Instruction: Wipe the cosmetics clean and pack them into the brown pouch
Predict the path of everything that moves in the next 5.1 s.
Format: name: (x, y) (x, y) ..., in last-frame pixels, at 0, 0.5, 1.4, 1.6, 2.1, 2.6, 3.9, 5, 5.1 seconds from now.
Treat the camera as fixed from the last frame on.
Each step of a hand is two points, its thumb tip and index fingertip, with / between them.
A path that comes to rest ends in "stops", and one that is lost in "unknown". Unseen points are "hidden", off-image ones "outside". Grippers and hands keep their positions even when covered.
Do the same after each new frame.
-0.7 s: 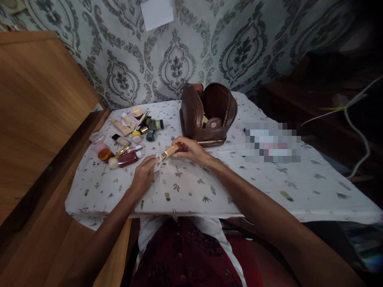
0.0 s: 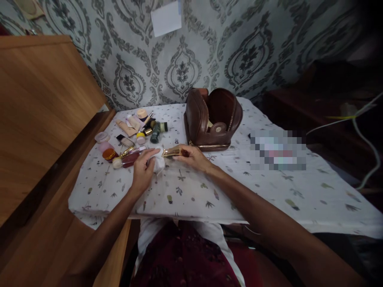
square gold and black compact: (173, 151) (173, 151) (178, 152) (178, 151) (172, 154) (172, 150) (179, 135) (214, 112) (214, 113)
white cleaning wipe: (159, 161) (160, 160) (166, 161) (164, 159) (157, 153) (161, 153) (165, 151) (166, 158) (167, 157)
left hand: (154, 157)/(160, 151) (156, 155)/(162, 148) (161, 160)/(168, 155) (159, 159)/(165, 152) (155, 151)/(158, 143) (157, 154)/(160, 145) (158, 161)/(171, 158) (163, 158)/(169, 153) (163, 158)/(169, 153)
right hand: (172, 158)/(175, 157) (173, 155)/(179, 157) (179, 148)/(180, 145) (180, 144)/(182, 145) (174, 151)/(175, 152) (174, 149)/(177, 150) (185, 139)/(188, 138) (208, 104)/(208, 98) (207, 106)/(208, 99)

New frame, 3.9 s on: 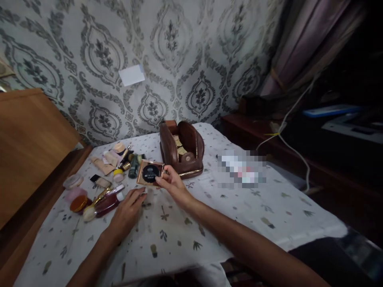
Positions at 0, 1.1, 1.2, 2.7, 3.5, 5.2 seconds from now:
square gold and black compact: (150, 173) (183, 141) (184, 142) hidden hidden hidden
white cleaning wipe: (142, 189) (146, 195) (146, 194) (146, 195) (147, 189) (76, 179)
left hand: (135, 202)/(149, 196) (141, 196)/(148, 189) (141, 196)/(148, 189) (141, 196)/(148, 188) (144, 195)/(150, 189) (82, 169)/(77, 170)
right hand: (156, 178)/(161, 173) (176, 136)/(176, 130) (176, 137)/(176, 131) (183, 138)/(182, 134) (164, 203)/(163, 206) (145, 203)/(139, 205)

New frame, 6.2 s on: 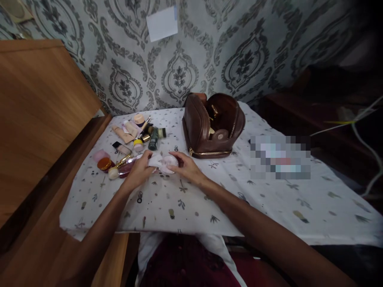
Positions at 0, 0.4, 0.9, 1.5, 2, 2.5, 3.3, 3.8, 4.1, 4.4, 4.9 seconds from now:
white cleaning wipe: (156, 161) (162, 163) (157, 159) (161, 161) (162, 175) (164, 179) (162, 158) (160, 163) (157, 167) (157, 167) (166, 167)
left hand: (155, 167)/(157, 157) (156, 166)/(164, 159) (157, 160)/(160, 157) (154, 162)/(165, 157) (154, 177)/(169, 178) (160, 183)/(170, 177) (159, 159)/(162, 155) (155, 166)/(153, 171) (158, 169)/(154, 175) (157, 169)/(158, 168) (169, 169)/(171, 163)
right hand: (167, 167)/(167, 153) (166, 174)/(168, 155) (166, 176)/(165, 158) (164, 177)/(162, 153) (167, 175)/(164, 154) (167, 167)/(167, 155) (167, 174)/(164, 156) (169, 165)/(170, 153) (169, 168)/(170, 155) (166, 177)/(167, 155) (165, 180)/(166, 161)

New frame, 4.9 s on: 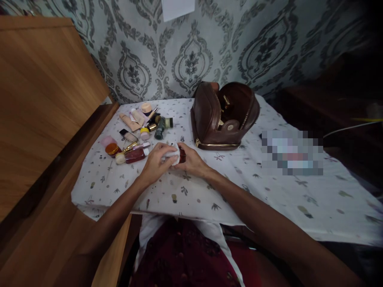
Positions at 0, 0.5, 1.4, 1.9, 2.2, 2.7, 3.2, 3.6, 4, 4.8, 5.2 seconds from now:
white cleaning wipe: (172, 154) (165, 154) (158, 151) (175, 152) (163, 150) (164, 157) (162, 151) (164, 147) (168, 149) (168, 152) (163, 155)
round pink blush compact: (180, 155) (180, 149) (175, 151) (179, 157) (177, 151) (178, 148) (179, 146) (176, 148) (174, 152) (174, 158) (176, 155)
left hand: (175, 156)/(177, 151) (168, 158)/(168, 153) (163, 152)/(163, 148) (170, 155)/(179, 148) (164, 150)/(166, 146) (167, 154)/(163, 156) (166, 155)/(165, 146) (166, 151)/(167, 139) (164, 152)/(169, 144) (164, 155)/(171, 147) (164, 157)/(166, 150)
right hand: (170, 167)/(172, 149) (176, 160)/(175, 143) (173, 163)/(172, 142) (170, 170)/(168, 152) (172, 164)/(171, 140) (170, 162)/(175, 137) (174, 154)/(176, 139) (179, 147)/(173, 144) (170, 162)/(170, 143) (171, 162)/(169, 157) (172, 160)/(169, 147)

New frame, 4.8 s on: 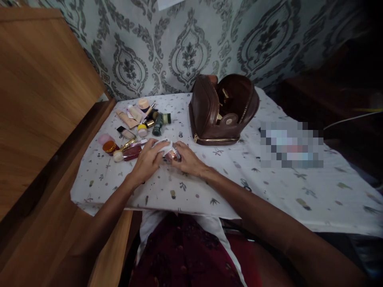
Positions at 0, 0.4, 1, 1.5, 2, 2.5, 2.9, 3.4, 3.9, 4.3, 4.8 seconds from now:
white cleaning wipe: (166, 148) (161, 151) (167, 148) (167, 151) (164, 151) (160, 145) (165, 145) (174, 143) (182, 148) (179, 142) (167, 139)
round pink blush compact: (172, 155) (174, 151) (178, 148) (179, 150) (178, 151) (176, 149) (179, 144) (183, 140) (178, 136) (174, 135) (178, 139)
left hand: (162, 152)/(169, 143) (162, 153)/(164, 146) (167, 152)/(169, 143) (168, 153)/(170, 145) (166, 153)/(168, 148) (164, 148)/(167, 142) (166, 148)/(168, 139) (171, 150)/(176, 137) (180, 158)/(186, 151) (177, 150)/(181, 137) (168, 141)/(168, 132)
right hand: (169, 159)/(167, 154) (170, 157)/(167, 143) (172, 153)/(171, 141) (178, 155)/(170, 143) (177, 151)/(173, 139) (176, 151)/(174, 140) (178, 143)/(177, 138) (186, 136)/(178, 131) (187, 131)/(176, 135) (186, 133)/(180, 130) (183, 135)/(179, 134)

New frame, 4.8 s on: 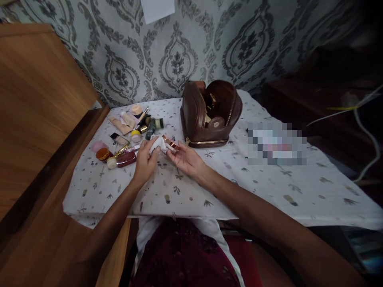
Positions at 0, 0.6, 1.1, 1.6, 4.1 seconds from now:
left hand: (159, 146)/(160, 137) (158, 143)/(159, 141) (159, 153)/(167, 146) (174, 145)/(172, 122) (214, 124)/(210, 127)
right hand: (174, 140)/(171, 139) (171, 140)/(166, 141) (182, 135)/(168, 141) (180, 129)/(165, 136) unknown

